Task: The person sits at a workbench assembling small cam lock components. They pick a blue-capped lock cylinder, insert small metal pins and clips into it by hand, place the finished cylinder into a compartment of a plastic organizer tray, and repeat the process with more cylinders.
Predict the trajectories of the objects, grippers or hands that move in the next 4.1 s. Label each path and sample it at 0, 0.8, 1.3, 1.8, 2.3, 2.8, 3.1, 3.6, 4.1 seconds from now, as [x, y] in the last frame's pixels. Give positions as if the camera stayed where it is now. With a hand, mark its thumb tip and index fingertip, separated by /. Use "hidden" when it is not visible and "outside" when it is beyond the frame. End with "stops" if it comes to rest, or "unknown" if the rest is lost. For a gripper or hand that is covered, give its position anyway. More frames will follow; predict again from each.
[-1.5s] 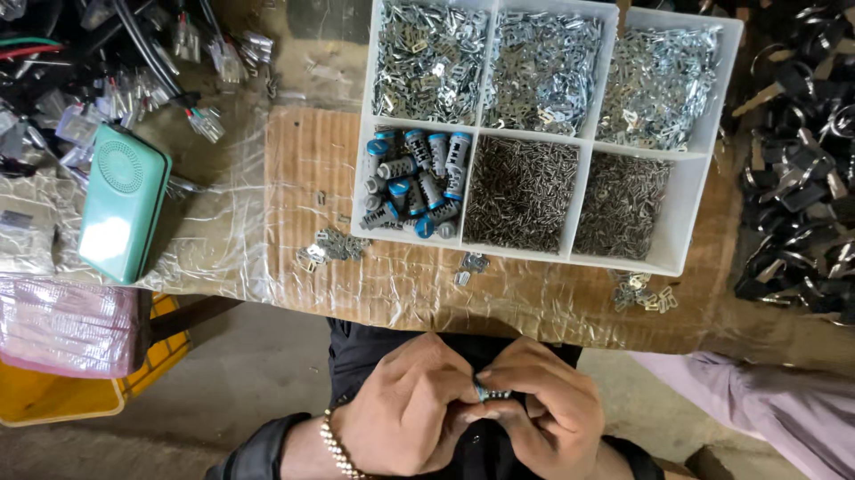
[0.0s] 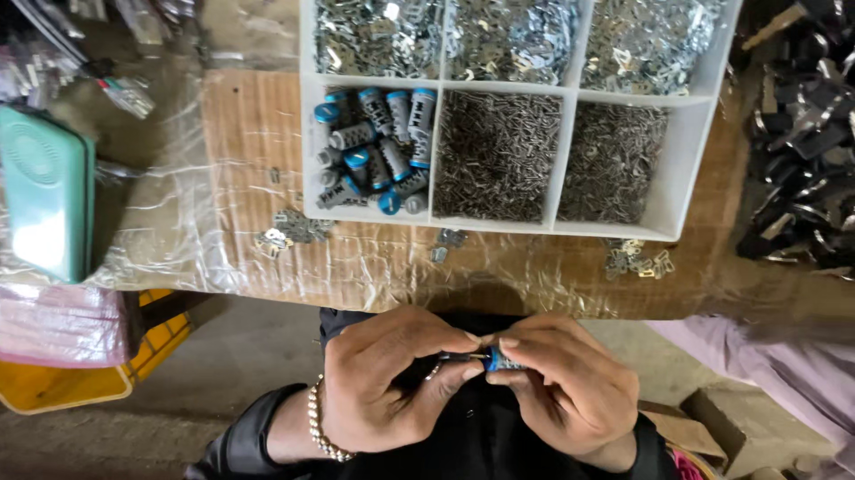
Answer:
blue-capped lock cylinder: [504, 359] [527, 358] [523, 293] [515, 293] [511, 294] [516, 299] [544, 349] [490, 364] hidden
black-headed keys on a ring: [454, 357] [430, 357] [490, 335] [515, 348] [525, 347] [437, 363] [449, 362] [466, 361] hidden
left hand: [471, 366]/[461, 344] [440, 352]/[436, 342] [469, 339]/[475, 317] [530, 330]/[517, 319] [513, 323]/[518, 322] [482, 358]/[474, 345] [479, 360]/[487, 349] [466, 371]/[461, 352] [509, 422]/[472, 362]
right hand: [494, 364]/[510, 335] [522, 352]/[530, 339] [530, 301]/[538, 288] [528, 313]/[534, 291] [524, 323]/[534, 295] [523, 309]/[533, 293] [543, 329]/[557, 321] [491, 353]/[504, 339] [474, 380]/[493, 352]

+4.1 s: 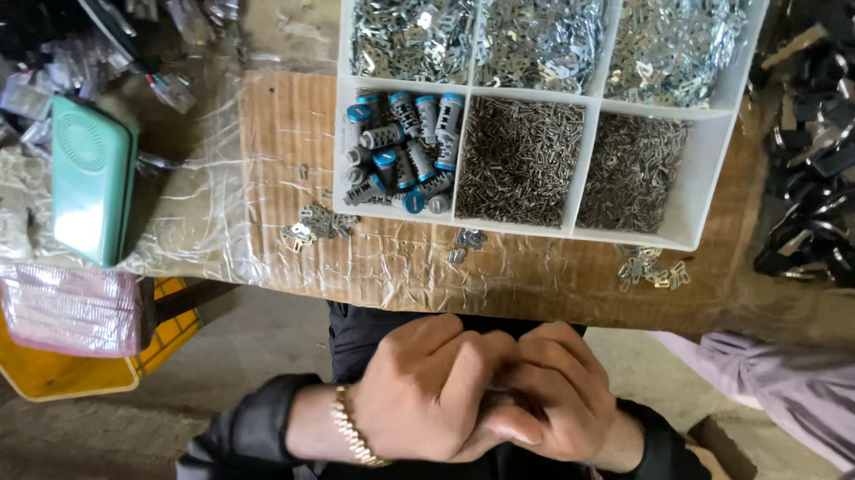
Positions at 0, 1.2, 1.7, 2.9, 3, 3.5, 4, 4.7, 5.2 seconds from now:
blue-capped lock cylinder: hidden [485, 126] [599, 152] [585, 178] [580, 180] [586, 169] [586, 179] [592, 155] [583, 170]
left hand: [523, 423]/[488, 362] [482, 178]/[468, 160] [506, 170]/[505, 151] [566, 196]/[555, 173] [556, 199]/[547, 178] [544, 173]/[529, 146] [553, 191]/[546, 161] [537, 156]/[526, 140] [539, 192]/[538, 169]
right hand: [486, 384]/[506, 355] [590, 182]/[585, 130] [635, 145]/[612, 121] [573, 206]/[603, 166] [566, 199]/[597, 172] [578, 185]/[603, 142] [584, 192]/[609, 150] [592, 177]/[613, 128] [599, 184]/[611, 147]

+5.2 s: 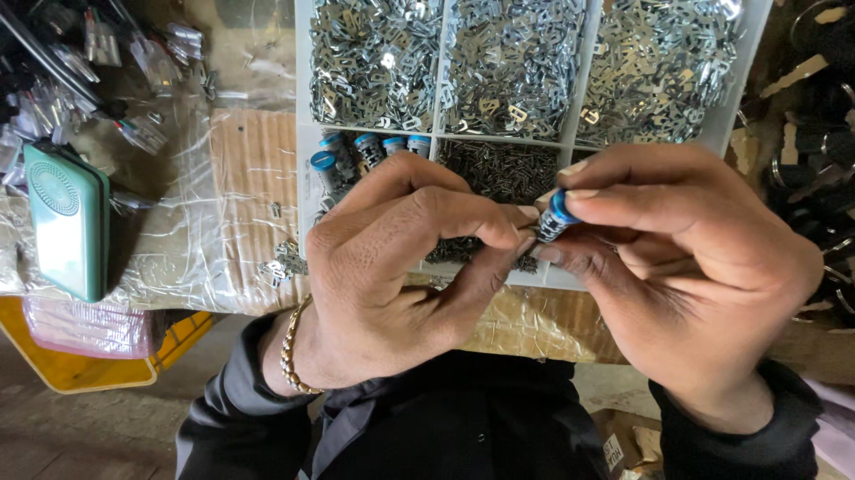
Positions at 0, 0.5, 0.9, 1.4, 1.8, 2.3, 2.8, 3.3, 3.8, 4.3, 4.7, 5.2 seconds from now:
blue-capped lock cylinder: [556, 217] [575, 195] [557, 221] [556, 227] [567, 206] [565, 224] [566, 243] [577, 202] [570, 212] [529, 249] [658, 389] [576, 376]
left hand: [508, 242]/[500, 226] [511, 206]/[485, 186] [521, 231]/[518, 212] [521, 245]/[493, 242] [513, 203]/[496, 189] [519, 240]/[511, 223] [516, 255]/[516, 221] [511, 207]/[505, 186] [510, 227]/[504, 207] [477, 229]/[454, 208] [789, 143]/[804, 122] outside
right hand: [574, 231]/[583, 197] [565, 212]/[592, 153] [562, 238]/[589, 194] [551, 249]/[575, 216] [562, 227]/[594, 177] [559, 241]/[596, 202] [553, 261]/[598, 223] [573, 222]/[602, 170] [568, 228]/[597, 184] [532, 236]/[557, 209] [631, 410]/[677, 389] [560, 392]/[592, 373]

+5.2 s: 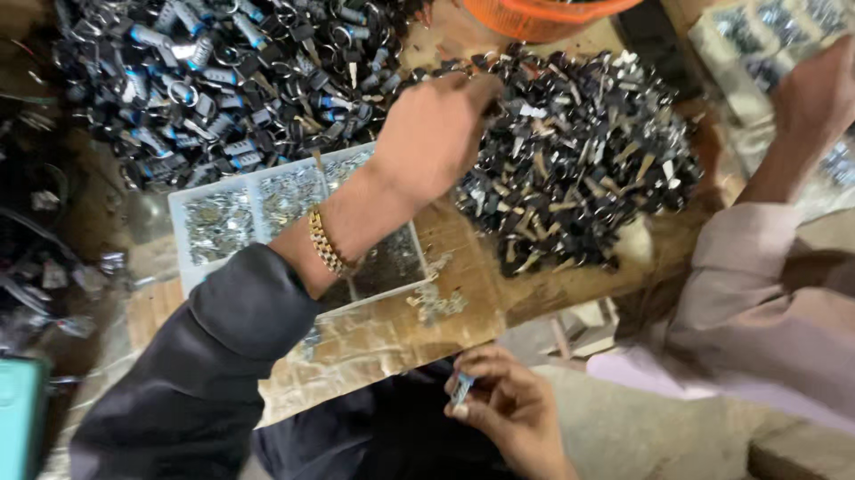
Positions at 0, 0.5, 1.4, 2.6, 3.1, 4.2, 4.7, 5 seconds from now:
blue-capped lock cylinder: [461, 388] [459, 388] [511, 297] [404, 426] [375, 424] [429, 417] [475, 407] [476, 412]
black-headed keys on a ring: [489, 107] outside [462, 305] stops
left hand: [465, 129]/[481, 106] outside/[305, 456] [433, 380]/[429, 357] [322, 420]/[318, 404] [344, 464]/[344, 450] [399, 408]/[396, 387] [425, 375]/[412, 336] [398, 394]/[397, 369]
right hand: [460, 410]/[468, 377] [459, 412]/[464, 374] [509, 320]/[525, 290] [405, 456]/[406, 409] [382, 441]/[377, 410] [429, 440]/[426, 398] [474, 429]/[473, 388] [474, 435]/[479, 389]

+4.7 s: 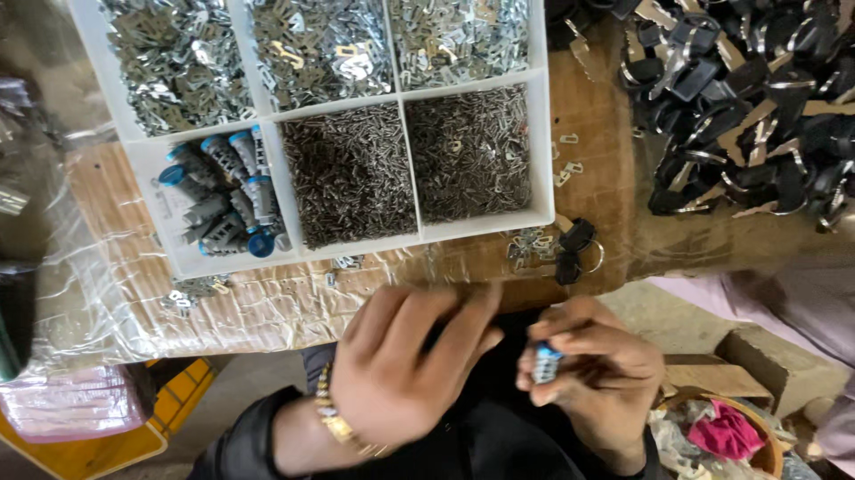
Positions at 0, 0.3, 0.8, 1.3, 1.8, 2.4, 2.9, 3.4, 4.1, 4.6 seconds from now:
blue-capped lock cylinder: [545, 364] [543, 366] [460, 355] [437, 375] [416, 362] [427, 405] [415, 376] [426, 376] [437, 412] [446, 367]
left hand: [496, 333]/[489, 282] [451, 338]/[456, 313] [433, 397]/[424, 379] [346, 354]/[341, 321] [376, 389]/[362, 384] [402, 421]/[387, 379] [343, 337]/[266, 274] [315, 351]/[304, 348] [424, 409]/[417, 382] [368, 361]/[360, 339]
right hand: [539, 389]/[547, 341] [535, 390]/[554, 343] [464, 389]/[464, 349] [441, 397]/[437, 349] [422, 385]/[418, 337] [440, 415]/[430, 375] [416, 395]/[409, 352] [435, 399]/[431, 354] [459, 407]/[448, 377] [443, 390]/[448, 343]

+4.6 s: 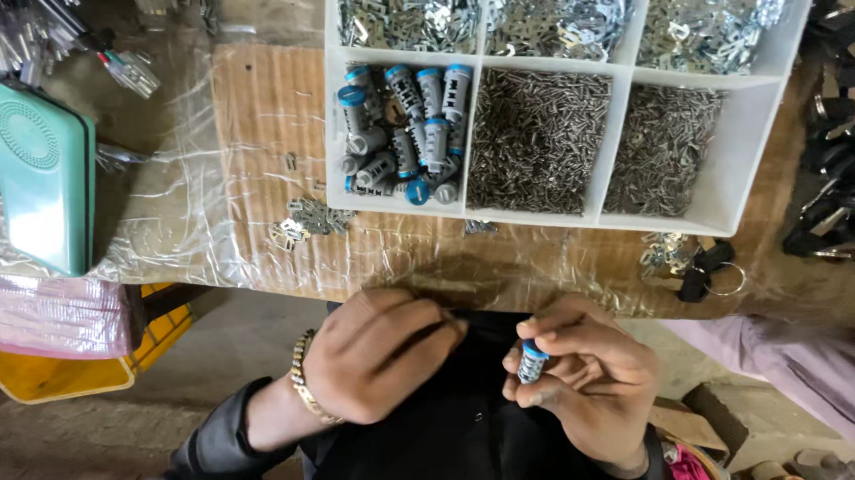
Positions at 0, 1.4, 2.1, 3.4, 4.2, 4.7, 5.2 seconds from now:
blue-capped lock cylinder: [532, 361] [507, 371] [514, 349] [514, 361] [517, 394] [519, 419] hidden
black-headed keys on a ring: [708, 269] [708, 269] [708, 269] [493, 394] hidden hidden hidden
left hand: [459, 339]/[469, 315] [383, 296]/[354, 238] [487, 383]/[490, 368] [467, 382]/[463, 366] outside/[463, 470] [477, 469]/[481, 456] [439, 218]/[433, 159]
right hand: [523, 384]/[540, 338] [505, 390]/[508, 339] [511, 371]/[517, 328] [533, 362]/[539, 338] [512, 439]/[513, 375] [528, 427]/[523, 384] [614, 291]/[644, 241]

